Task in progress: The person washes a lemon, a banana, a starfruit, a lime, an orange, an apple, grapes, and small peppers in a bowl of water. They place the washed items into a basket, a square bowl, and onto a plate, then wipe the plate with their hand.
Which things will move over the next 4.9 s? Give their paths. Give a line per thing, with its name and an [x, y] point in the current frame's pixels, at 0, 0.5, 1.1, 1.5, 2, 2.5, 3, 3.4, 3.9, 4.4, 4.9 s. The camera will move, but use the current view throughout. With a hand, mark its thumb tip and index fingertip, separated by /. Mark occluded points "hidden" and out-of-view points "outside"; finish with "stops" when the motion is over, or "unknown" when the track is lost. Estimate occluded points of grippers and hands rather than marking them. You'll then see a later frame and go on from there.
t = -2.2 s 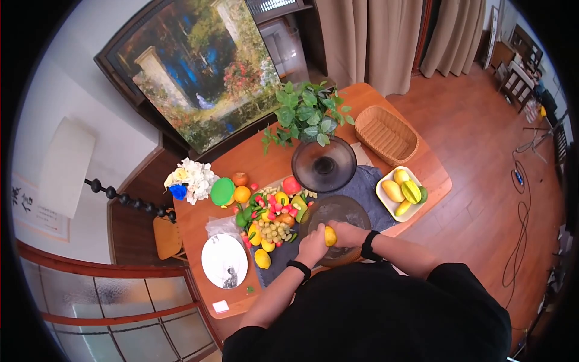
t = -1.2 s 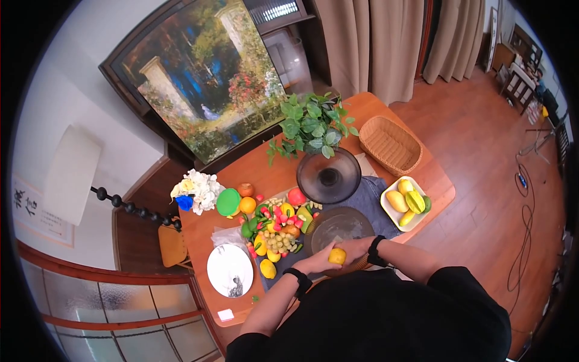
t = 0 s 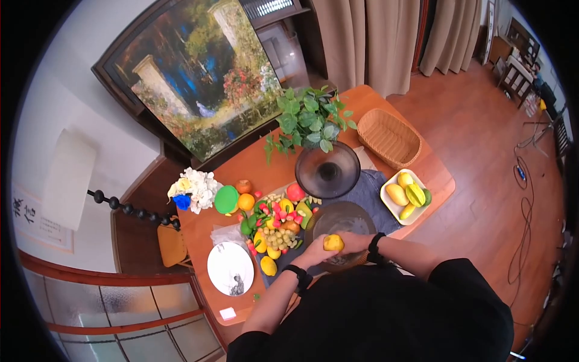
left hand: [337, 253]/[333, 240] [337, 255]/[327, 241] [339, 246]/[328, 239] [338, 247]/[330, 243] [342, 250]/[340, 233] [342, 255]/[335, 250] [337, 255]/[324, 252] [340, 248]/[333, 247] [346, 248]/[338, 234] [329, 238]/[336, 248] [341, 250]/[330, 236]
right hand: [337, 258]/[332, 240] [338, 254]/[337, 245] [338, 229]/[335, 234] [341, 227]/[337, 230] [338, 226]/[341, 241] [334, 231]/[338, 237] [348, 219]/[346, 217] [334, 232]/[335, 235] [337, 223]/[339, 238] [328, 234]/[327, 236] [331, 229]/[338, 247]

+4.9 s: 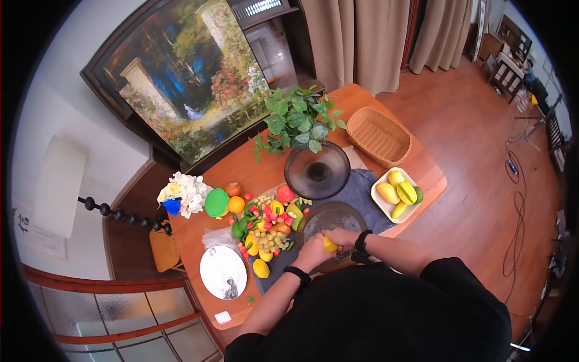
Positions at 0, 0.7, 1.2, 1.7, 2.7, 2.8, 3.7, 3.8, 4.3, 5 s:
yellow lemon: [329, 243] [323, 239] [320, 242] [320, 244] [322, 240] [322, 240] [323, 241] [320, 244] [321, 247] [354, 183]
left hand: [334, 251]/[322, 237] [315, 226]/[320, 237] [312, 229]/[322, 239] [318, 237]/[323, 241] [315, 226]/[322, 240] [318, 226]/[318, 238] [326, 239]/[321, 236] [324, 243]/[315, 236] [324, 245]/[316, 242] [313, 240]/[314, 239]
right hand: [322, 230]/[330, 248] [327, 224]/[328, 232] [325, 231]/[321, 231] [326, 226]/[323, 233] [320, 253]/[323, 238] [321, 252]/[319, 232] [328, 253]/[323, 237] [333, 249]/[329, 237] [322, 239]/[322, 243] [358, 192]/[359, 180]

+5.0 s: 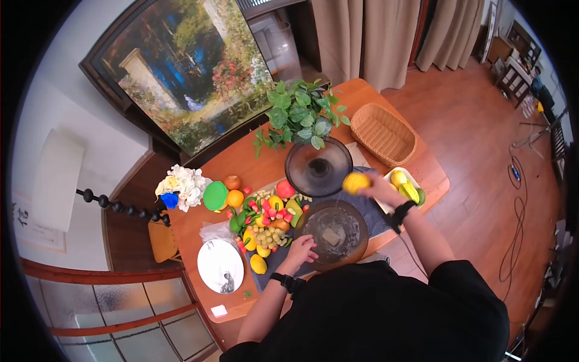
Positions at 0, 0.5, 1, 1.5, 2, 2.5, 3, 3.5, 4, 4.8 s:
yellow lemon: [356, 183] [386, 149] [371, 149] stops
yellow lemon: [258, 264] [258, 264] [258, 264] [258, 264] [270, 263] [284, 261] [318, 241] [320, 245] [326, 240] [315, 237]
left hand: [312, 239]/[312, 237] [310, 246]/[309, 242] [310, 245]/[311, 243] [287, 241]/[286, 238] [267, 261]/[251, 254] [290, 263]/[279, 251] [324, 246]/[315, 232] [324, 246]/[317, 244] [319, 231]/[323, 245] [307, 230]/[319, 236]
right hand: [360, 193]/[361, 179] [391, 154]/[397, 146] [381, 166]/[379, 163] [375, 175]/[373, 164] [348, 224]/[341, 214] [342, 237]/[337, 229] [329, 231]/[324, 235] [337, 228]/[337, 227] [322, 228]/[323, 236] [314, 241]/[313, 228]

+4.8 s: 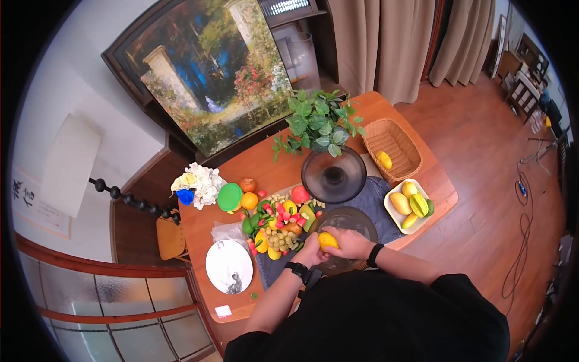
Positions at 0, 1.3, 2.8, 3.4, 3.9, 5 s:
left hand: [320, 234]/[331, 240] [339, 254]/[335, 255] [336, 258]/[320, 250] [343, 254]/[337, 246] [334, 252]/[331, 239] [338, 257]/[335, 254]
right hand: [329, 243]/[328, 230] [336, 258]/[333, 242] [346, 231]/[348, 231] [336, 230]/[338, 233] [338, 230]/[341, 235] [334, 239]/[337, 238]

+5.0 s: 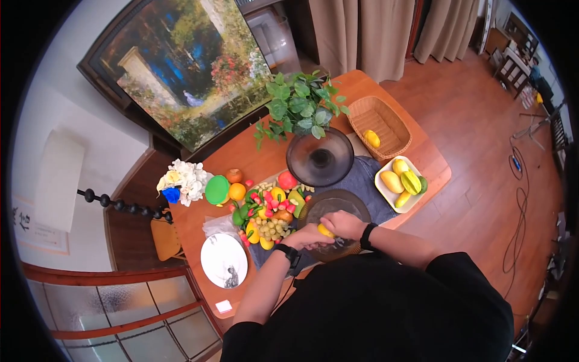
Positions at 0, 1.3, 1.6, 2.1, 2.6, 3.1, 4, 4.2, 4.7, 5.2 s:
left hand: [331, 242]/[327, 239] [316, 220]/[327, 231] [321, 215]/[317, 218] [316, 216]/[327, 228] [326, 217]/[321, 216] [316, 216]/[327, 231] [322, 222]/[320, 226] [323, 224]/[326, 229] [317, 219]/[326, 233] [321, 223]/[326, 232]
right hand: [324, 224]/[328, 222] [321, 224]/[323, 221] [324, 214]/[321, 230] [322, 218]/[322, 214] [324, 215]/[323, 228] [326, 214]/[326, 217] [337, 210]/[341, 212] [333, 215]/[331, 222] [338, 212]/[341, 215] [339, 214]/[343, 216]

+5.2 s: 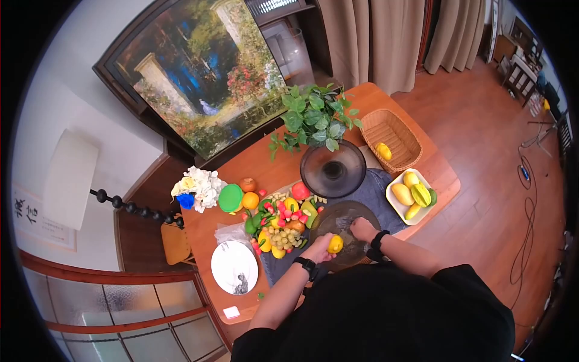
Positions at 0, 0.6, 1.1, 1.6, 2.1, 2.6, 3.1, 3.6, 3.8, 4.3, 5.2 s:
yellow lemon: [335, 243] [335, 244] [338, 239] [347, 224] [398, 152] [397, 158] stops
yellow lemon: [279, 252] [279, 252] [279, 252] [279, 252] [279, 252] [279, 252] [275, 249] [280, 269] [285, 268] [284, 273] [339, 243]
left hand: [333, 233]/[338, 242] [334, 233]/[337, 240] [333, 227]/[339, 234] [331, 236]/[330, 236] [306, 255]/[309, 255] [285, 256]/[275, 255] [283, 249]/[271, 251] [280, 265]/[284, 271] [281, 264]/[289, 266] [282, 270]/[287, 272] [344, 247]/[341, 241]
right hand: [351, 225]/[354, 227] [353, 227]/[354, 229] [337, 238]/[338, 228] [348, 234]/[350, 218] [397, 156]/[403, 144] [399, 161]/[399, 152] [370, 225]/[365, 214] [353, 226]/[348, 214] [353, 229]/[347, 217] [358, 240]/[355, 234] [344, 233]/[343, 234]

